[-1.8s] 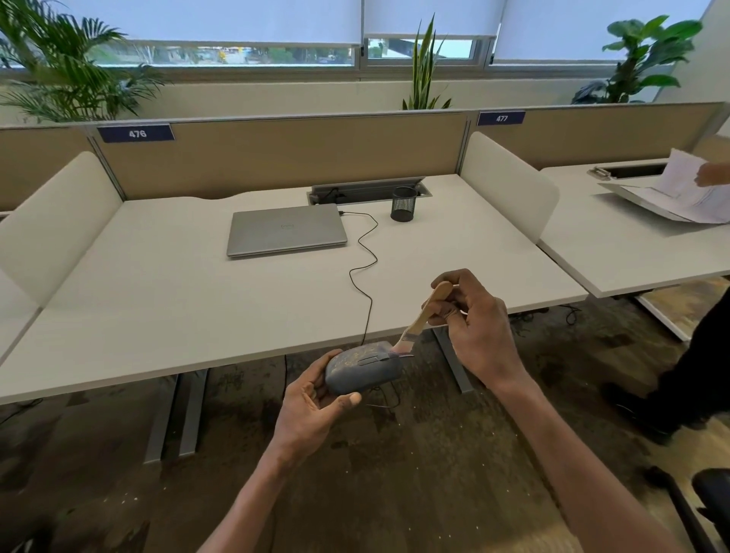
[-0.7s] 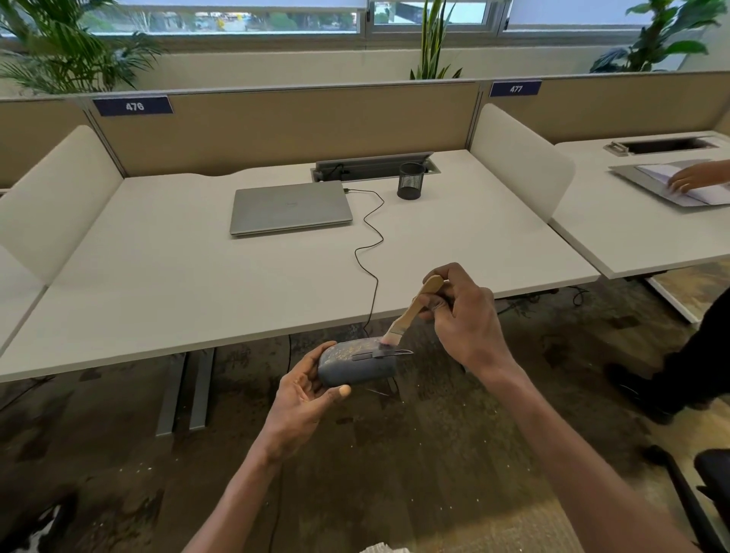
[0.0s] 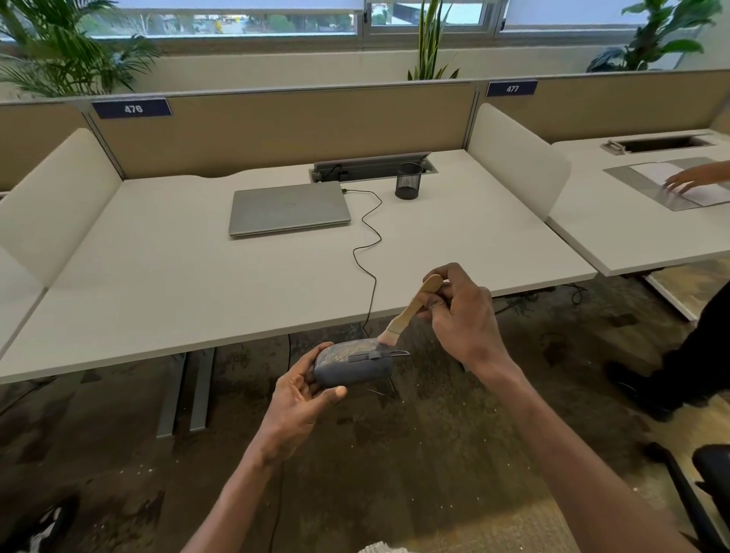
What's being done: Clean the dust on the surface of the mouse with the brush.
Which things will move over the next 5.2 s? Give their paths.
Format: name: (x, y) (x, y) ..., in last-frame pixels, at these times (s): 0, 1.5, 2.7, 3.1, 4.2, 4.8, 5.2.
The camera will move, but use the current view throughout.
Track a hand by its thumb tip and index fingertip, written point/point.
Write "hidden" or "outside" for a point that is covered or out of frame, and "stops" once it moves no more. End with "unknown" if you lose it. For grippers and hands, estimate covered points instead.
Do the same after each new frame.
gray wired computer mouse: (352, 360) (348, 358) (355, 369) (356, 370) (346, 369) (338, 371) (338, 375)
small wooden-handled brush: (411, 310) (400, 312) (404, 309) (402, 306) (393, 303) (381, 303) (376, 306)
left hand: (348, 395)/(332, 347) (346, 391)/(328, 345) (351, 403)/(335, 351) (352, 404)/(336, 353) (340, 403)/(327, 352) (333, 402)/(319, 352) (333, 407)/(319, 355)
right hand: (429, 297)/(426, 282) (419, 298)/(408, 282) (420, 295)/(415, 280) (418, 292)/(417, 277) (401, 287)/(412, 254) (386, 280)/(397, 249) (379, 284)/(387, 252)

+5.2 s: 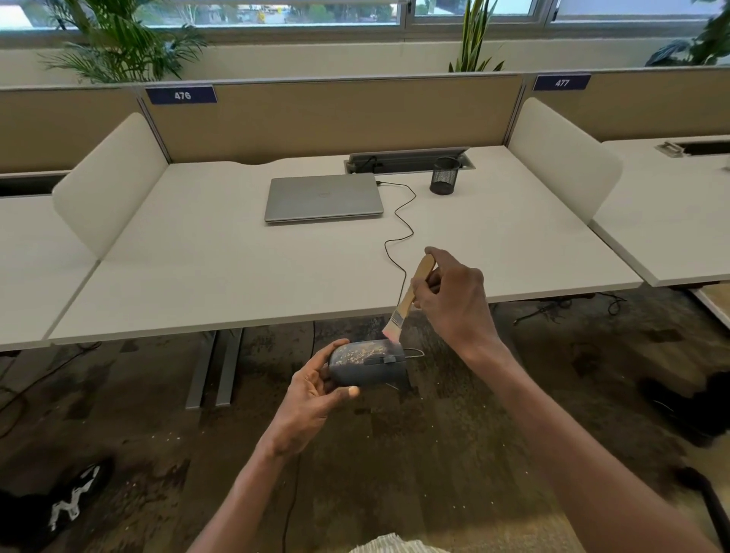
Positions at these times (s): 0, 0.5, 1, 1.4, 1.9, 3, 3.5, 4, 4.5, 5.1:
right hand: (414, 276)/(425, 245) (418, 285)/(428, 253) (435, 289)/(433, 264) (432, 296)/(417, 280) (424, 294)/(411, 279) (427, 291)/(416, 274) (440, 289)/(421, 277) (430, 288)/(418, 273) (421, 292)/(413, 277) (424, 293)/(417, 275)

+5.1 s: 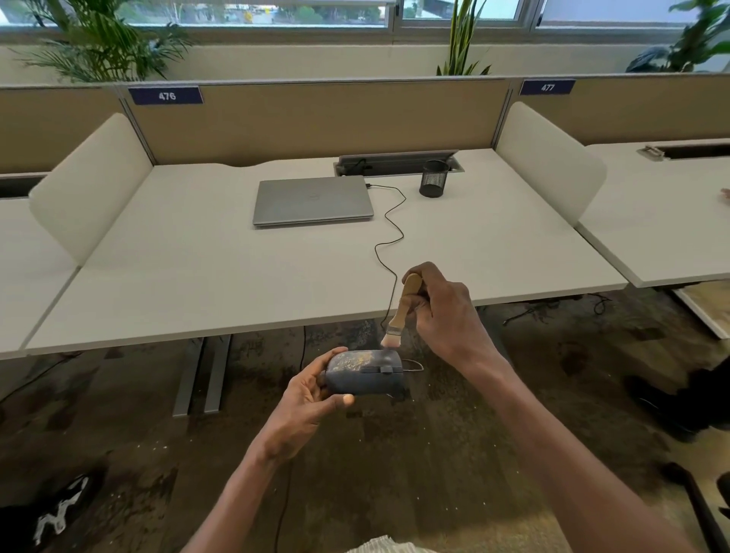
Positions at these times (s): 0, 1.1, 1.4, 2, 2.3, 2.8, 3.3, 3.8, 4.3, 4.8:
small wooden-handled brush: (403, 310) (386, 325) (388, 320) (390, 315) (384, 320) (382, 321) (386, 326) (394, 322) (400, 325) (410, 319)
right hand: (416, 299)/(408, 281) (398, 313)/(390, 295) (401, 305)/(396, 285) (402, 301)/(394, 281) (394, 305)/(385, 288) (393, 309)/(383, 293) (395, 316)/(386, 295) (405, 310)/(401, 293) (407, 312)/(399, 294) (424, 307)/(417, 287)

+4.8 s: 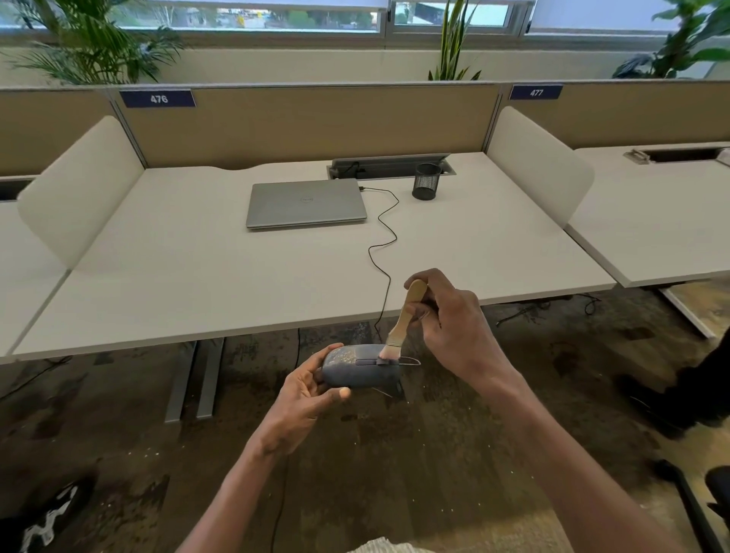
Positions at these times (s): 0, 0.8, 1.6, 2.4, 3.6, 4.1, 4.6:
gray wired computer mouse: (362, 366) (359, 361) (361, 367) (363, 364) (353, 354) (357, 361) (361, 365)
small wooden-handled brush: (404, 319) (416, 315) (397, 305) (393, 304) (418, 308) (420, 311) (386, 320)
left hand: (356, 395)/(344, 349) (355, 391)/(343, 345) (356, 397)/(344, 350) (357, 393)/(346, 346) (340, 385)/(334, 340) (345, 393)/(338, 345) (349, 397)/(343, 349)
right hand: (417, 307)/(409, 288) (431, 307)/(424, 291) (403, 282)/(418, 250) (403, 280)/(414, 279) (441, 296)/(434, 282) (443, 301)/(433, 284) (400, 309)/(393, 288)

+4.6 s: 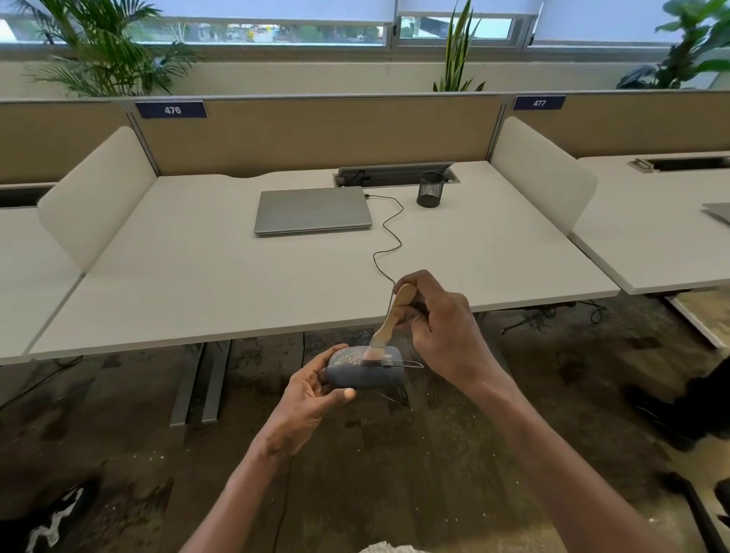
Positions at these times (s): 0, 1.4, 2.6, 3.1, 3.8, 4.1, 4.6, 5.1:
gray wired computer mouse: (365, 366) (375, 374) (371, 365) (372, 366) stops
small wooden-handled brush: (390, 320) (382, 312) (381, 320) (375, 316) (339, 321) (336, 325) (346, 313) (341, 313)
left hand: (353, 396)/(348, 350) (364, 402)/(359, 353) (364, 388)/(354, 345) (364, 390)/(354, 346) (368, 399)/(360, 364) (366, 396)/(357, 366) (369, 400)/(353, 354) (367, 396)/(354, 353)
right hand: (403, 310)/(397, 290) (397, 300)/(385, 279) (393, 309)/(382, 288) (387, 309)/(374, 285) (333, 301)/(329, 258) (331, 305)/(326, 261) (341, 297)/(338, 257) (343, 297)/(336, 265)

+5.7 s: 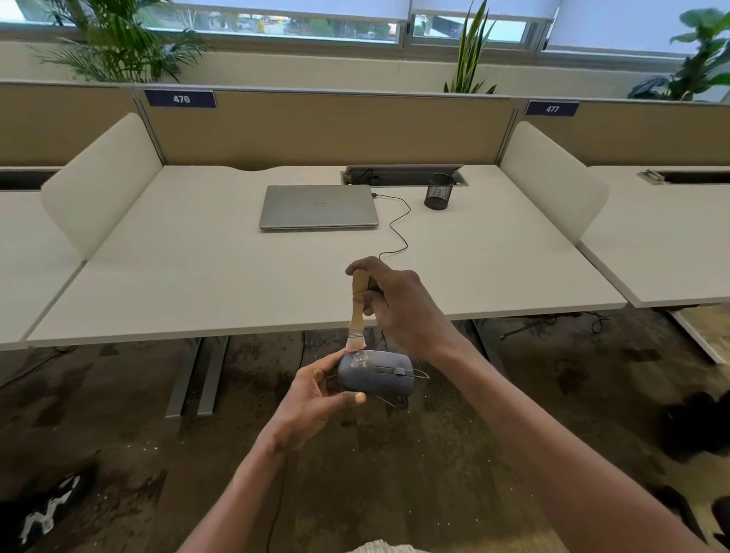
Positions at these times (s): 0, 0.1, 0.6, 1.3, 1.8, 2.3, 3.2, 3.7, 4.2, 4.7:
small wooden-handled brush: (358, 310) (361, 313) (367, 309) (375, 315) (367, 326) (359, 323) (374, 322) (367, 320) (363, 317) (355, 314)
right hand: (371, 290)/(352, 269) (372, 294)/(354, 272) (379, 292)/(368, 267) (386, 302)/(376, 275) (375, 315)/(361, 291) (370, 313)/(354, 292) (387, 309)/(376, 291) (369, 309)/(362, 274) (367, 304)/(363, 266) (356, 296)/(361, 249)

